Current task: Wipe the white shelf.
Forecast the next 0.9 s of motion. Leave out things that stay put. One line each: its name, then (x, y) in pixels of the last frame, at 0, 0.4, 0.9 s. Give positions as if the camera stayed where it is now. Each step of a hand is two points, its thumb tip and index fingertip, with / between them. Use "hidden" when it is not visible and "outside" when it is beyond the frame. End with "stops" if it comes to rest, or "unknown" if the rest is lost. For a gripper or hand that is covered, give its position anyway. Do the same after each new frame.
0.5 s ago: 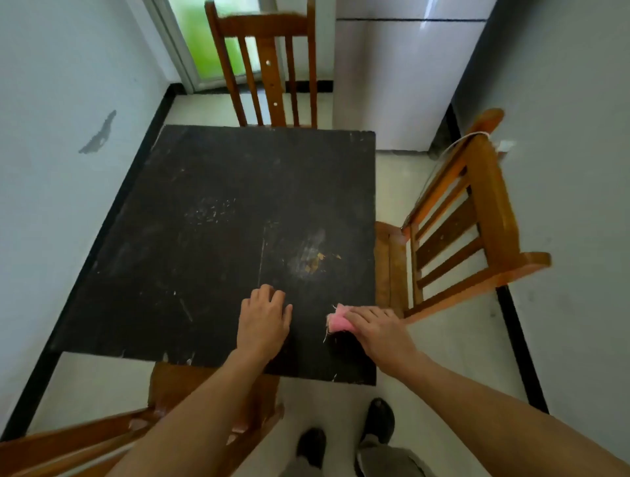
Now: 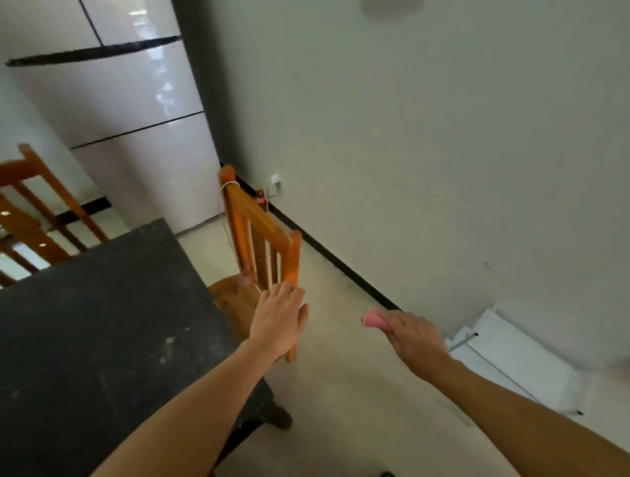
pink cloth: (375, 320) (540, 356) (572, 377)
left hand: (310, 301)/(305, 295) (472, 310)/(463, 304) (512, 337)/(501, 332)
right hand: (384, 334)/(378, 319) (550, 377)/(550, 360) (582, 395)/(580, 381)

